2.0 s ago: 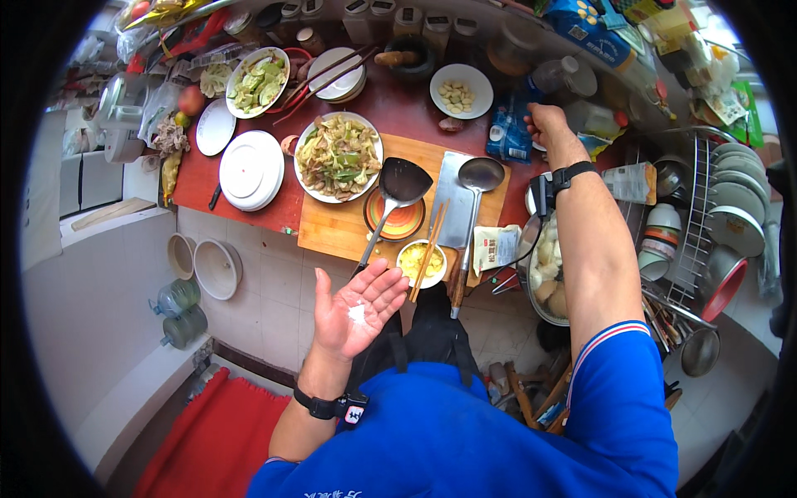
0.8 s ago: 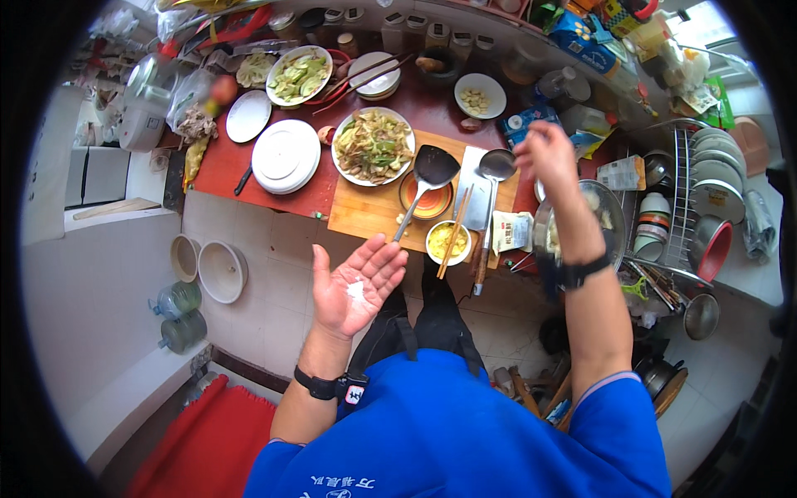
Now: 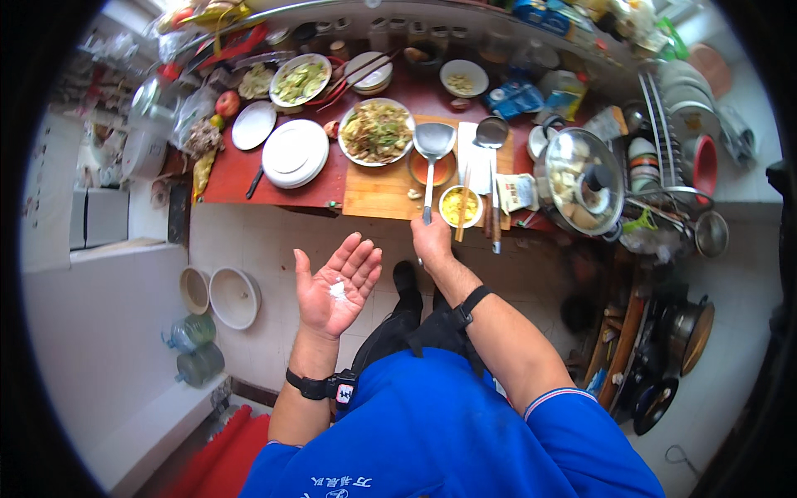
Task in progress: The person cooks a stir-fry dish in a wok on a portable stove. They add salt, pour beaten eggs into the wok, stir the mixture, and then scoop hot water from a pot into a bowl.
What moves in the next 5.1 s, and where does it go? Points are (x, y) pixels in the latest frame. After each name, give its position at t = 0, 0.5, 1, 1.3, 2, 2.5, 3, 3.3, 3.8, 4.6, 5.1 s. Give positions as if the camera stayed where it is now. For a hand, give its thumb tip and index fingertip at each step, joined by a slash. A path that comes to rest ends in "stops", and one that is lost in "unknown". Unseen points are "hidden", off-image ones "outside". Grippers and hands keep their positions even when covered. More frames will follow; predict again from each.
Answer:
metal spatula with black handle: (430, 181) (581, 267) (627, 425) (635, 461) (620, 465) (622, 472) (635, 446) (633, 444) (634, 463) (640, 439) (644, 435)
left hand: (295, 248)/(356, 235) (458, 256)/(515, 276) (594, 360)/(602, 383) (620, 362)/(619, 386) unknown
right hand: (415, 219)/(418, 225) (544, 326)/(546, 331) (585, 437)/(581, 440) (599, 471)/(596, 474) (609, 475)/(609, 479) (613, 483)/(612, 486) (619, 458)/(612, 460) (620, 451)/(612, 457) (623, 473)/(623, 476) (627, 451)/(619, 455) (630, 446)/(623, 451)

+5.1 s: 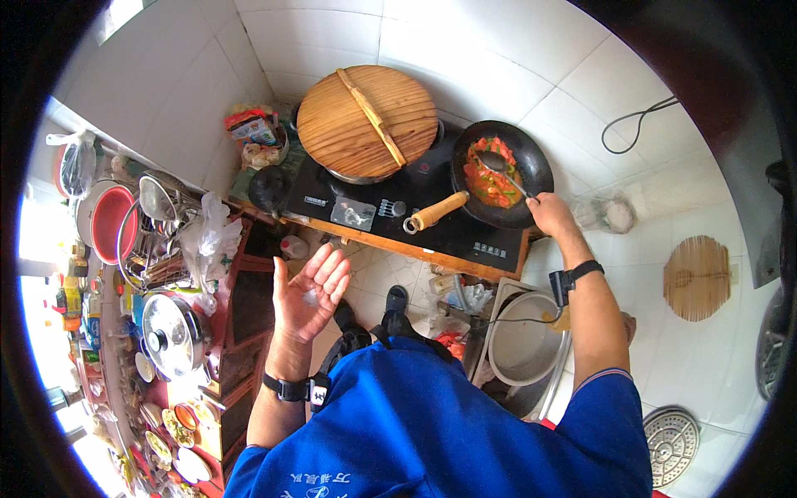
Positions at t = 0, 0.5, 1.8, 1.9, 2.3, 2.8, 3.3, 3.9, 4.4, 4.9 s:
metal spatula with black handle: (512, 181) (511, 172) (557, 201) (544, 209) (527, 175) (525, 170) (520, 202) (543, 204) (543, 229) (542, 197)
right hand: (531, 199)/(539, 208) (529, 190)/(538, 196) (580, 210)/(591, 209) (574, 215)/(584, 214) (552, 206)/(559, 205) (543, 211)/(553, 210) (543, 242)/(551, 232) (556, 253)/(564, 245) (565, 267)/(562, 250) (556, 244)/(559, 227)

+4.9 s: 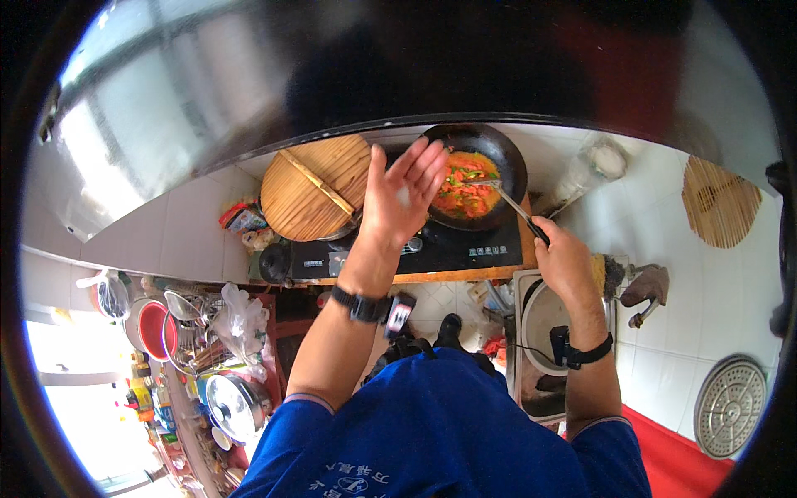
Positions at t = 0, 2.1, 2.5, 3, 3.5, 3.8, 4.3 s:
metal spatula with black handle: (507, 198) (492, 195) (497, 180) (497, 180) (485, 204) (519, 191) (495, 185)
left hand: (374, 150)/(424, 144) (416, 102)/(438, 119) (388, 104)/(433, 110) (354, 167)/(412, 159) (353, 339)/(364, 321) (331, 376)/(316, 351) (355, 384)/(342, 366)
right hand: (539, 241)/(538, 221) (482, 223)/(496, 200) (441, 135)/(436, 125) (448, 182)/(454, 172) (494, 230)/(509, 219) (542, 215)/(552, 217) (521, 186)/(533, 192)

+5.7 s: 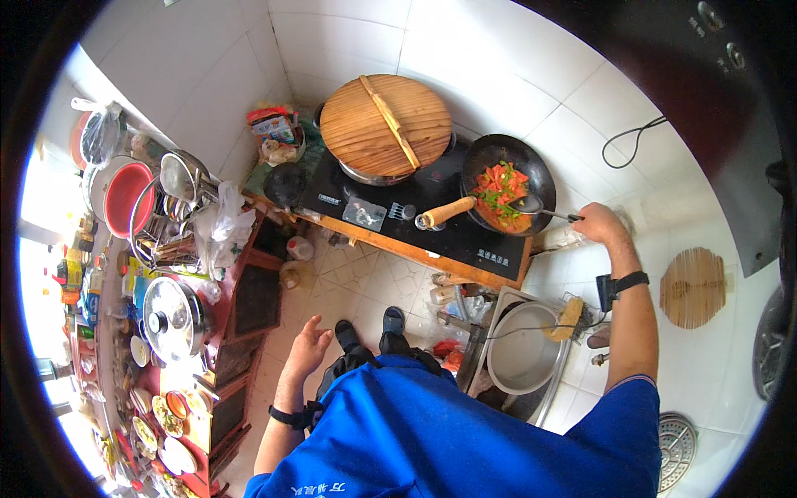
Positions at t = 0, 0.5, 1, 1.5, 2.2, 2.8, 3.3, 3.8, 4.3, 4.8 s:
metal spatula with black handle: (548, 213) (556, 207) (513, 193) (523, 203) (518, 191) (526, 191) (506, 220) stops
left hand: (332, 334)/(320, 316) (333, 336)/(321, 318) (333, 339)/(320, 321) (337, 335)/(324, 318) (339, 337)/(328, 321) (332, 360)/(319, 344) (290, 392)/(282, 373) (247, 390)/(272, 377) (221, 416)/(232, 411) (221, 402)/(231, 398)
right hand: (576, 226)/(583, 227) (581, 218)/(585, 215) (529, 207)/(537, 224) (539, 220)/(548, 224) (532, 207)/(539, 210) (532, 217)/(535, 227) (522, 255)/(539, 243) (272, 422)/(242, 407) (270, 405)/(263, 390) (248, 421)/(246, 408)

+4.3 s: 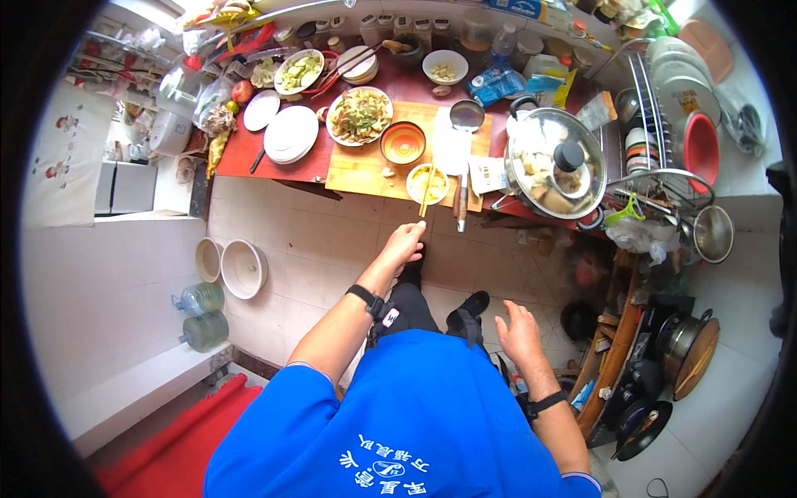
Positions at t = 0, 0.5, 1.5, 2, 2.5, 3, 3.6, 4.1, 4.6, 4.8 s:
metal spatula with black handle: (633, 432) (633, 432) (633, 432) (633, 432) (633, 432) (633, 432) (633, 432) (628, 435) (633, 450) (636, 457)
pair of light wooden chopsticks: (428, 184) (433, 171) (398, 145) (398, 145) (398, 145) (398, 145) hidden hidden hidden hidden
small white egg bowl: (427, 184) (427, 184) (427, 184) (427, 187) (452, 226) (597, 409) (663, 448) (678, 442) (669, 436) (664, 430)
left hand: (423, 224)/(420, 229) (432, 215)/(435, 224) (381, 194)/(384, 205) (418, 205)/(416, 193) (431, 228)/(435, 214) (563, 378)/(570, 357) (655, 423)/(644, 418) (670, 423)/(667, 421) (666, 425)/(661, 417) (659, 422)/(656, 413)
right hand: (499, 320)/(508, 303) (465, 292)/(475, 281) (474, 305)/(482, 297) (468, 317)/(477, 311) (476, 310)/(487, 298) (578, 398)/(574, 384) (638, 438)/(631, 428) (616, 446)/(607, 444) (613, 458)/(604, 459) (612, 469)/(606, 469)

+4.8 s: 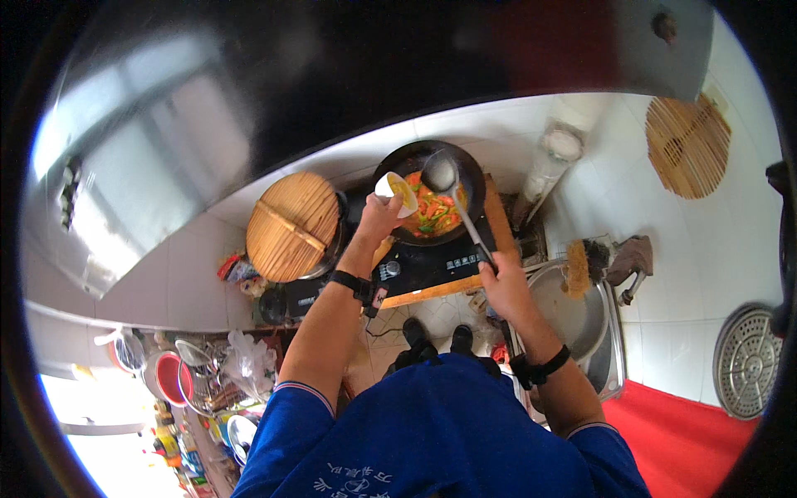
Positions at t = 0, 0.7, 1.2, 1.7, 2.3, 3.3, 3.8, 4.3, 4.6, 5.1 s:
metal spatula with black handle: (460, 208) (446, 211) (461, 213) (462, 202) (445, 207) (442, 206) (440, 198) (449, 196) (445, 214) (442, 219)
small white egg bowl: (396, 194) (403, 188) (395, 182) (381, 167) (387, 178) (362, 212) (358, 228) (358, 231) (364, 230) (365, 234)
left hand: (400, 195)/(398, 200) (413, 192)/(388, 188) (404, 194)/(381, 178) (379, 169)/(375, 161) (397, 187)/(374, 162) (365, 219)/(355, 213) (358, 233)/(353, 225) (358, 235)/(355, 228) (363, 235)/(362, 228) (366, 240)/(362, 232)
right hand: (483, 264)/(490, 268) (467, 263)/(478, 262) (480, 267)/(490, 265) (482, 265)/(490, 259) (470, 266)/(480, 256) (461, 223)/(465, 211) (458, 217)/(462, 208) (476, 215)/(478, 201) (468, 237)/(470, 224) (464, 239)/(470, 227)

